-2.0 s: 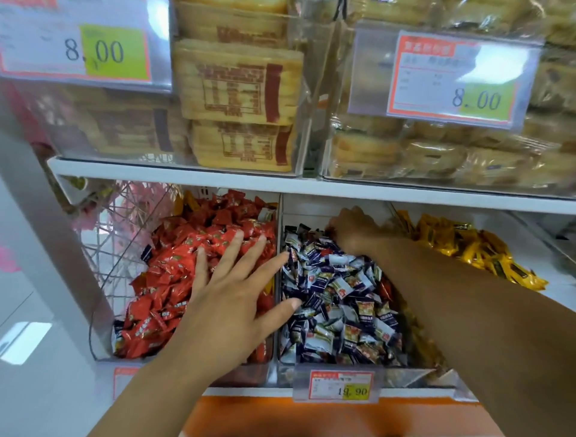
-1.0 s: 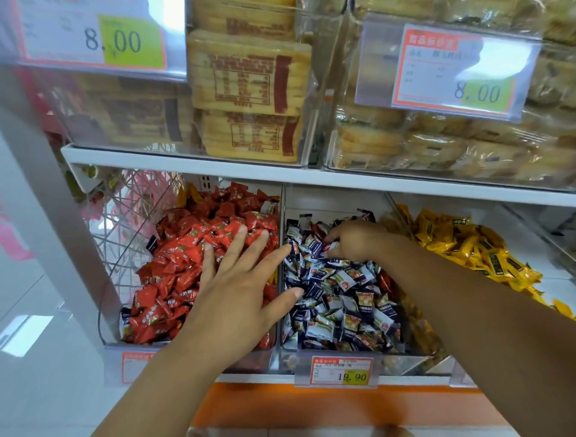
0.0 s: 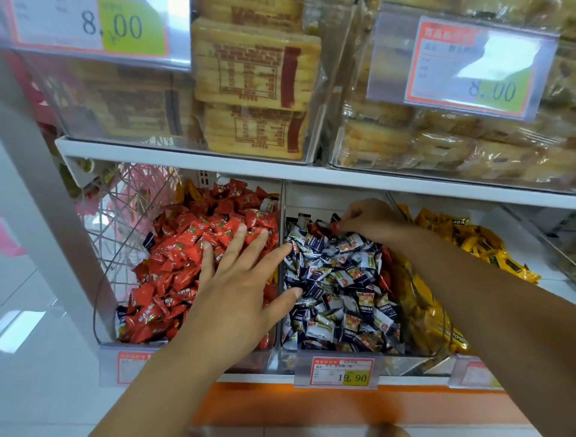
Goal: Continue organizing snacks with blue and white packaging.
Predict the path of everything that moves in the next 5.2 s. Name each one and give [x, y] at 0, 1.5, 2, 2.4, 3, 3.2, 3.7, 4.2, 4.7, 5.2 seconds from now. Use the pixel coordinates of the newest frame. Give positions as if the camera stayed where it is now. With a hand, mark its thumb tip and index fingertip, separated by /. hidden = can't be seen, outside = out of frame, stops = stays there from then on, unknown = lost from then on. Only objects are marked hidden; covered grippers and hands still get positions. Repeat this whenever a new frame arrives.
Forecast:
red wrapped candy: hidden hidden hidden hidden [357, 313] [357, 313] [357, 313] [357, 313] [319, 312] hidden
red wrapped candy: hidden hidden hidden hidden hidden [367, 258] [370, 263] [367, 255] [341, 255] hidden
red wrapped candy: hidden hidden hidden hidden [367, 280] [367, 280] [367, 280] [356, 270] [328, 261] hidden
left hand: [301, 290]/[292, 233] [296, 303]/[285, 241] [305, 299]/[291, 240] [296, 297]/[291, 238] [307, 304]/[305, 246] [307, 303]/[306, 247] [303, 301]/[304, 246] [304, 302]/[303, 246] [286, 321]/[278, 251] [254, 314]/[245, 246]
right hand: [336, 227]/[343, 231] [350, 226]/[335, 214] [360, 240]/[331, 215] [378, 307]/[369, 285] [363, 272]/[347, 253] [382, 250]/[362, 253] [378, 263]/[365, 265] [362, 275]/[353, 266] [326, 276]/[321, 267] [258, 204]/[245, 189]

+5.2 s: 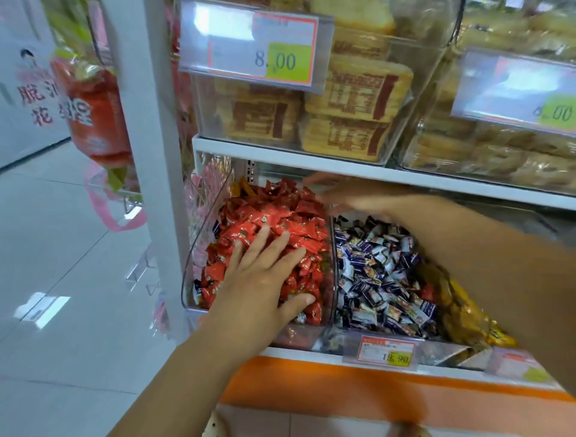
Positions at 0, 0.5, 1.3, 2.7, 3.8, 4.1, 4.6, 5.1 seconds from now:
red wrapped candy: [428, 292] [421, 285] [365, 273] [355, 265] [348, 268] stops
red wrapped candy: hidden hidden hidden hidden [384, 244] [380, 248] [396, 233] [374, 269]
left hand: [319, 291]/[308, 235] [356, 295]/[354, 239] [372, 282]/[372, 263] [370, 267]/[366, 268] [364, 272]/[360, 276] [365, 273]/[360, 275] [364, 272]/[359, 278] [363, 273]/[357, 280]
right hand: [314, 200]/[301, 187] [433, 306]/[407, 287] [394, 267]/[388, 267] [422, 247]/[393, 239] [401, 253]/[379, 240] [389, 269]/[366, 237] [388, 248]/[368, 228] [391, 280]/[385, 263]

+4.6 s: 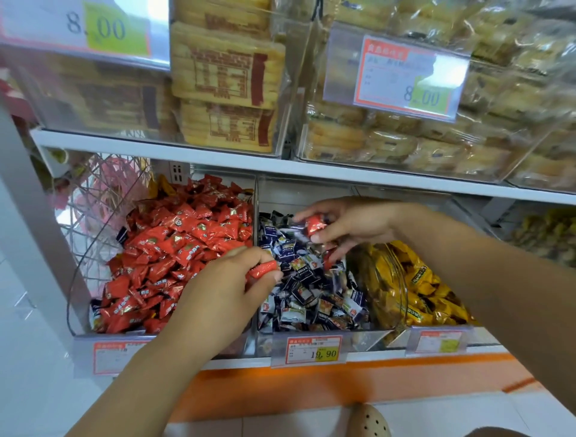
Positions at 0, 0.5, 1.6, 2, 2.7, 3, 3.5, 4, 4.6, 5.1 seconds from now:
red wrapped candy: [262, 269] [258, 271] [166, 246] hidden hidden hidden hidden hidden hidden hidden
red wrapped candy: [315, 226] [290, 266] [277, 254] hidden hidden hidden hidden hidden hidden hidden
red wrapped candy: [328, 259] [325, 267] [301, 255] hidden hidden hidden hidden hidden hidden hidden
left hand: [280, 271]/[277, 277] [277, 272]/[274, 279] [167, 253]/[176, 242] [168, 288]/[174, 236] [256, 288]/[247, 243] [271, 294]/[268, 253] [276, 297]/[272, 252] [275, 299]/[269, 262] [272, 299]/[267, 259] [274, 296]/[270, 257]
right hand: [312, 241]/[293, 222] [320, 273]/[316, 256] [267, 259]/[266, 253] [191, 299]/[190, 256] [283, 289]/[283, 251] [283, 281]/[279, 240] [283, 312]/[279, 256] [300, 257]/[307, 232] [277, 289]/[262, 255] [272, 276]/[273, 260]

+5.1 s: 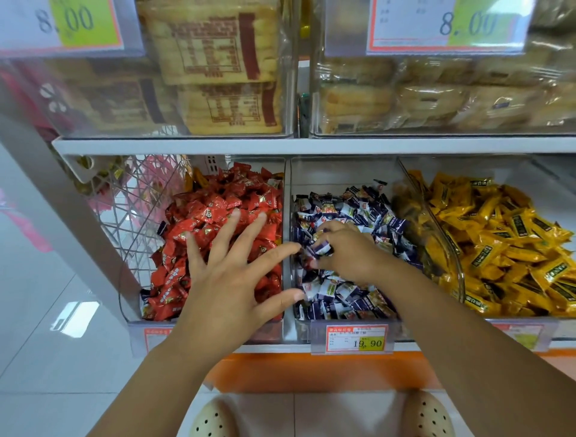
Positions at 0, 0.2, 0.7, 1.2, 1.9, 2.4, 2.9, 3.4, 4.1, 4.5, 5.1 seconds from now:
red wrapped candy: hidden [321, 246] [317, 247] [265, 225] [283, 233] [242, 229] [255, 234] [264, 229] [263, 228] hidden hidden
red wrapped candy: hidden hidden hidden hidden hidden hidden hidden [323, 223] [289, 231] hidden hidden
left hand: [303, 287]/[299, 245] [307, 286]/[301, 241] [320, 250]/[313, 239] [270, 229]/[270, 210] [293, 240]/[291, 232] [256, 234]/[258, 241] [265, 244]/[269, 232] [275, 235]/[277, 224] [280, 229]/[284, 208] [231, 199]/[227, 177] [307, 245]/[295, 196]
right hand: [308, 262]/[309, 245] [325, 246]/[322, 227] [345, 244]/[338, 242] [323, 260]/[308, 249] [331, 218]/[328, 220] [335, 283]/[337, 272] [310, 236]/[307, 205] [314, 231]/[320, 219] [276, 244]/[285, 215] [314, 224]/[306, 216] [309, 310]/[298, 255]

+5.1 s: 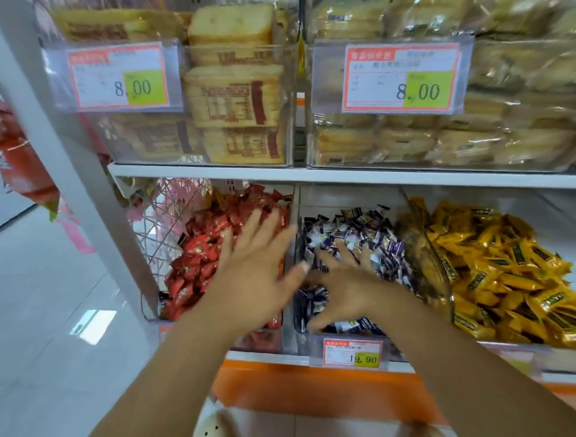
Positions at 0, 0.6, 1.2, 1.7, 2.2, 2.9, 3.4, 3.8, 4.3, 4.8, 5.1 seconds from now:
red wrapped candy: hidden hidden hidden hidden [353, 323] [343, 277] [324, 288] [325, 286] [314, 276] [313, 258] [311, 262]
left hand: [305, 260]/[297, 215] [303, 317]/[303, 256] [305, 316]/[305, 260] [305, 318]/[306, 261] [307, 318]/[308, 261] [344, 289]/[338, 284] [319, 297]/[310, 292] [322, 296]/[312, 290] [310, 284]/[306, 276] [311, 268]/[308, 266] [307, 271]/[299, 272]
right hand: [308, 322]/[302, 271] [336, 327]/[298, 316] [374, 328]/[327, 324] [338, 268]/[318, 255] [351, 331]/[342, 327] [350, 281]/[343, 279] [371, 313]/[332, 289] [343, 269]/[325, 239] [349, 306]/[341, 272] [369, 287]/[363, 266] [362, 295]/[329, 283]

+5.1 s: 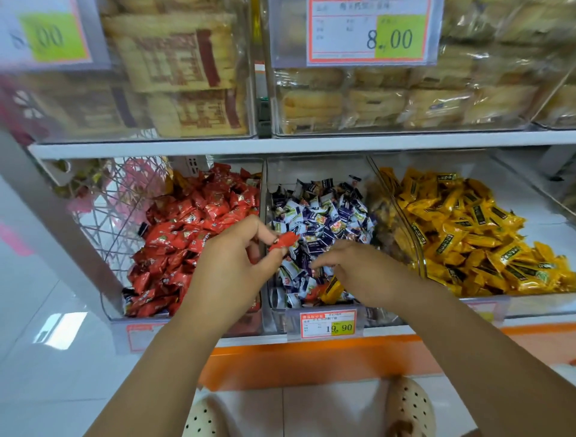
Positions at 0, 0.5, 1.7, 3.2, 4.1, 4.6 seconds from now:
red wrapped candy: [285, 241] [282, 235] [345, 226] hidden hidden hidden
red wrapped candy: [316, 293] [308, 300] [383, 226] [260, 223] [255, 227] [253, 222]
left hand: [282, 250]/[273, 252] [286, 246]/[290, 227] [362, 226]/[360, 220] [275, 233]/[275, 216] [271, 235]/[270, 221] [274, 231]/[269, 214]
right hand: [339, 268]/[306, 261] [312, 298]/[310, 295] [458, 192]/[448, 180] [288, 255]/[305, 222] [347, 268]/[333, 231] [315, 252]/[314, 221]

